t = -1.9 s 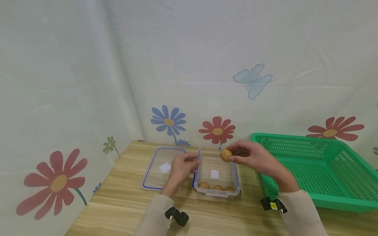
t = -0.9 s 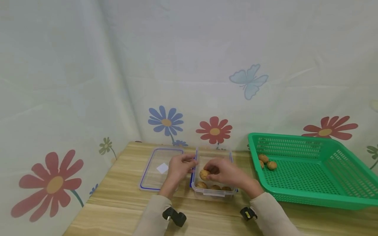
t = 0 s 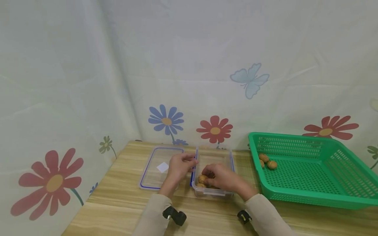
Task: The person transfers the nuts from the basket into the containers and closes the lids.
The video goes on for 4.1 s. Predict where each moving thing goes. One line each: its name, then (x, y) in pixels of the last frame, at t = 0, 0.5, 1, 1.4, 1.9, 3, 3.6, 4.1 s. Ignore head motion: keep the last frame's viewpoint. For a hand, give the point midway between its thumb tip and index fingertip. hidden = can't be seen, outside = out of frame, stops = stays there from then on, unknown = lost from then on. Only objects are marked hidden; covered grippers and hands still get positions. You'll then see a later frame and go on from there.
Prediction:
right hand: (199, 178) (200, 175) (204, 167) (210, 158) (236, 143) (264, 145) (266, 158) (266, 162)

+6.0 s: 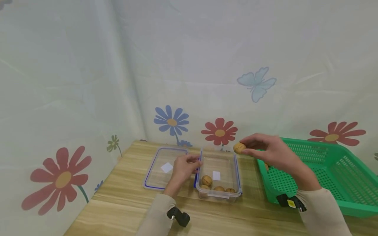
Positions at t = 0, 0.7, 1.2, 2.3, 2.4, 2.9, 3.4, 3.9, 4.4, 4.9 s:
walnut: (239, 148) (218, 163) (216, 173) (216, 182) stops
right hand: (237, 148) (216, 163) (212, 171) (211, 178) (211, 178) (212, 173) (228, 155) (249, 138) (259, 141) (261, 149)

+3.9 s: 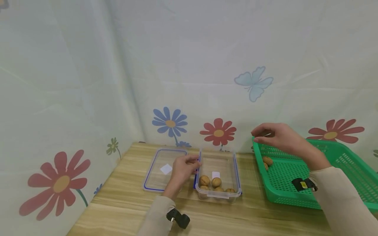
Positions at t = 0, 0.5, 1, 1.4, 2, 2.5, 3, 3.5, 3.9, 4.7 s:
walnut: (268, 161) (268, 161) (268, 161) (268, 161) (267, 161) (269, 153) (268, 140) (257, 141) (246, 151) (229, 167)
right hand: (247, 138) (258, 140) (260, 149) (262, 154) (261, 158) (264, 151) (263, 139) (254, 141) (244, 150) (225, 165)

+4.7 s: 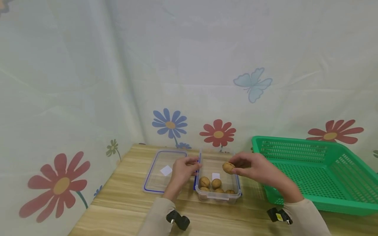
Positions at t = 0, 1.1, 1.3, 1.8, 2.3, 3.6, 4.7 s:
walnut: (229, 168) (227, 178) (226, 179) (226, 181) (227, 182) (229, 180) (229, 180)
right hand: (225, 166) (221, 177) (222, 177) (221, 179) (221, 180) (247, 152) (261, 148)

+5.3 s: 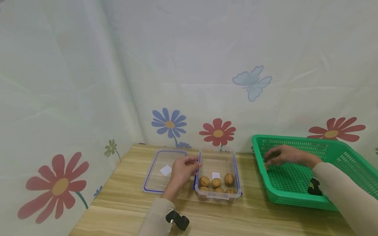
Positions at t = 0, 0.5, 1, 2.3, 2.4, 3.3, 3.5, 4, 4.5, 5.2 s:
walnut: (266, 167) (267, 166) (268, 167) (270, 140) (267, 140) (229, 151) (221, 156) (212, 166) (204, 174) (204, 174)
right hand: (261, 160) (259, 164) (261, 165) (264, 140) (263, 140) (225, 151) (217, 156) (208, 164) stops

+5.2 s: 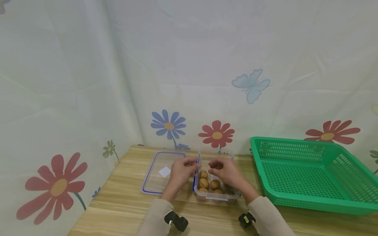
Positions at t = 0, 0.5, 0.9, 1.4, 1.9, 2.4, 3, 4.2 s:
clear lid with blue rim: (164, 173) (164, 173) (164, 173) (164, 173) (164, 173) (164, 173) (160, 172) (180, 156)
left hand: (195, 161) (184, 155) (166, 151) (153, 154) (151, 157) (150, 166) (142, 167) (159, 149)
right hand: (205, 167) (194, 157) (182, 152) (175, 154) (172, 163) (173, 168) (175, 168) (197, 153)

